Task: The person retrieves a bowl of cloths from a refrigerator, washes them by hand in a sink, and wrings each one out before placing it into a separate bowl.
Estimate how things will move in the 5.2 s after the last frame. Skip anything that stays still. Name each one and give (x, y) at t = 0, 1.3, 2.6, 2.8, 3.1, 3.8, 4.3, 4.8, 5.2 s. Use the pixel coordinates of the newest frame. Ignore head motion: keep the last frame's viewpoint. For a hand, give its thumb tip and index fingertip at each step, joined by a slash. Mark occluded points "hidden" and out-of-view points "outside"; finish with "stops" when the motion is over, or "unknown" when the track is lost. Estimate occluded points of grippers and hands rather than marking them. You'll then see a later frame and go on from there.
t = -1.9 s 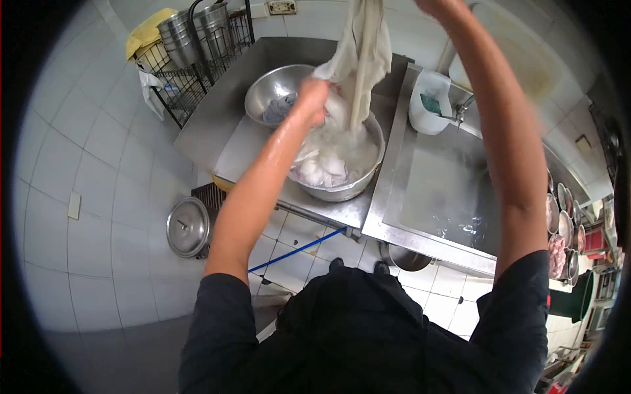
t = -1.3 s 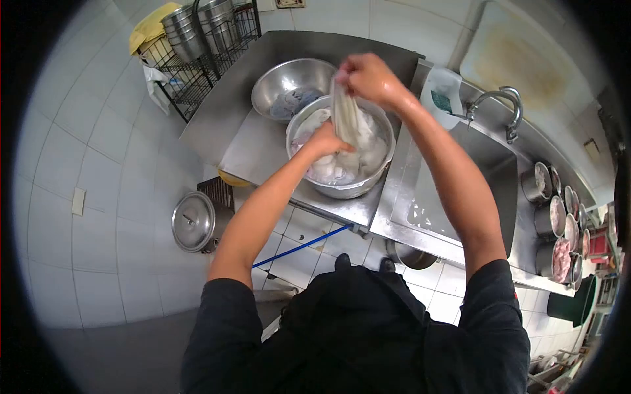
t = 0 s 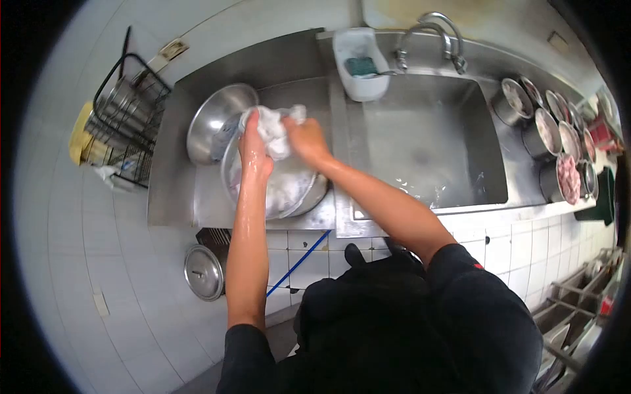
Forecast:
white cloth: (274, 131) (414, 169) (403, 148) (407, 158) (411, 167) (402, 151) (409, 166) (398, 152) (423, 160)
left hand: (257, 114)/(269, 111) (404, 156)/(406, 161) (402, 148)/(416, 156) (390, 151)/(404, 151) (399, 156)/(407, 158) (399, 147)/(400, 145) (405, 162)/(392, 173) (398, 150)/(403, 151) (412, 169)/(408, 148)
right hand: (288, 118)/(293, 133) (429, 160)/(434, 168) (409, 159)/(413, 156) (399, 167)/(402, 165) (419, 152)/(423, 153) (403, 156)/(406, 153) (421, 167)/(425, 165) (406, 151)/(411, 155) (434, 168)/(439, 163)

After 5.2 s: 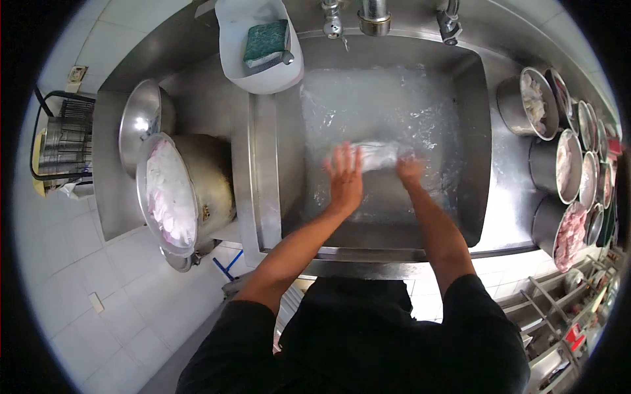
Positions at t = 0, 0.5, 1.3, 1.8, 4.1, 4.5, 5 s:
white cloth: (377, 155) (390, 159) hidden hidden hidden outside hidden
left hand: (353, 174)/(349, 148) (351, 155)/(351, 145) (324, 129)/(347, 121) (381, 164)/(374, 146) unknown
right hand: (397, 160)/(405, 153) (407, 170)/(412, 151) (370, 148)/(382, 131) (390, 148)/(377, 141) unknown

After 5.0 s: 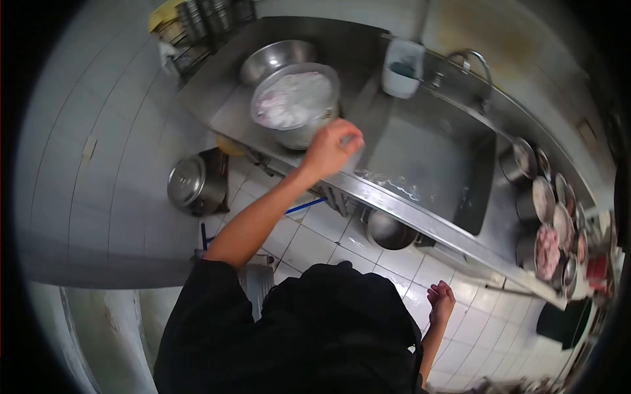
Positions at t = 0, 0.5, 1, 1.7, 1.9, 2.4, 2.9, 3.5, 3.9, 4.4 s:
white cloth: hidden (310, 95) (288, 63) (278, 34) (283, 35) (297, 14) (419, 30) (448, 93) (420, 82) (289, 65)
left hand: (358, 144)/(358, 137) (310, 82)/(299, 81) (282, 31)/(285, 32) outside outside outside outside (449, 139)/(438, 129) (417, 78)/(416, 69) (277, 62)/(294, 64)
right hand: (442, 285)/(440, 282) (427, 182)/(425, 180) (301, 56)/(312, 49) (301, 4)/(308, 4) outside outside (497, 17)/(491, 16) (461, 48)/(456, 47) (432, 96)/(420, 94) (280, 58)/(285, 60)

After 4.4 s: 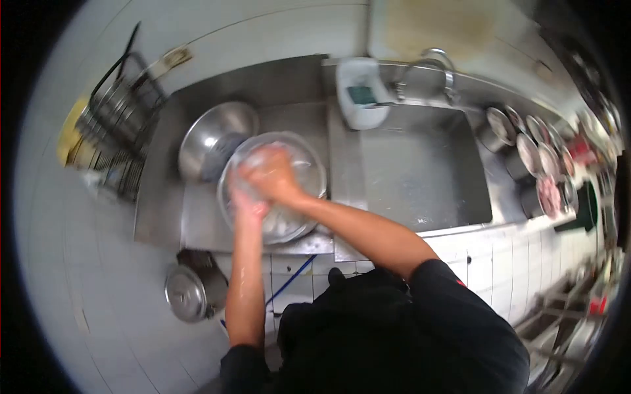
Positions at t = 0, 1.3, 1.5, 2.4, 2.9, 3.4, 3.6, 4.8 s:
white cloth: (254, 165) (413, 187) (385, 184) (397, 180) (403, 195) (411, 184) (405, 187) (414, 184)
left hand: (233, 164)/(253, 155) (393, 194)/(385, 198) (378, 197)/(373, 202) (394, 186)/(397, 191) (394, 180)/(397, 184) (394, 184)/(398, 185) (398, 185)/(403, 187) (399, 175)/(394, 167)
right hand: (244, 169)/(250, 167) (429, 180)/(439, 185) (395, 188)/(394, 185) (401, 189)/(402, 187) (417, 188)/(417, 190) (403, 191)/(402, 191) (404, 189)/(404, 195) (436, 173)/(438, 182)

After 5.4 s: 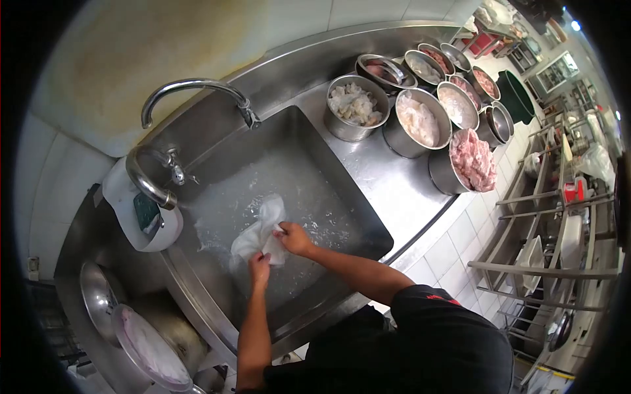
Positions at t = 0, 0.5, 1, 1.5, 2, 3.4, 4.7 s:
white cloth: (260, 234) (269, 268) (285, 240) (267, 270) (277, 243) (272, 227) (230, 286)
left hand: (271, 254)/(265, 249) (262, 251)/(271, 247) (246, 257)/(240, 260) (255, 246)/(272, 242) (249, 250)/(258, 252) (265, 235)/(261, 227) (241, 237)/(255, 237)
right hand: (275, 234)/(279, 233) (236, 316)/(239, 309) (312, 206)/(318, 199) (250, 302)/(250, 291) (295, 223)/(304, 220) (292, 244)/(289, 217) (228, 308)/(223, 303)

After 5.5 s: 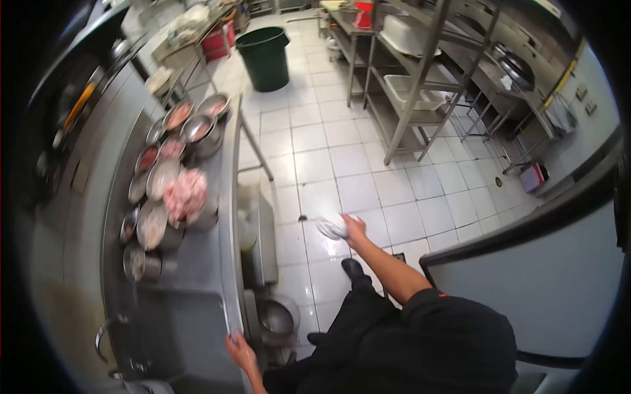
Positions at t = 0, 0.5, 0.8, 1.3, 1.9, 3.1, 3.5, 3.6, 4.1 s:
white cloth: (332, 227) (470, 92) (510, 46) hidden hidden hidden hidden hidden hidden

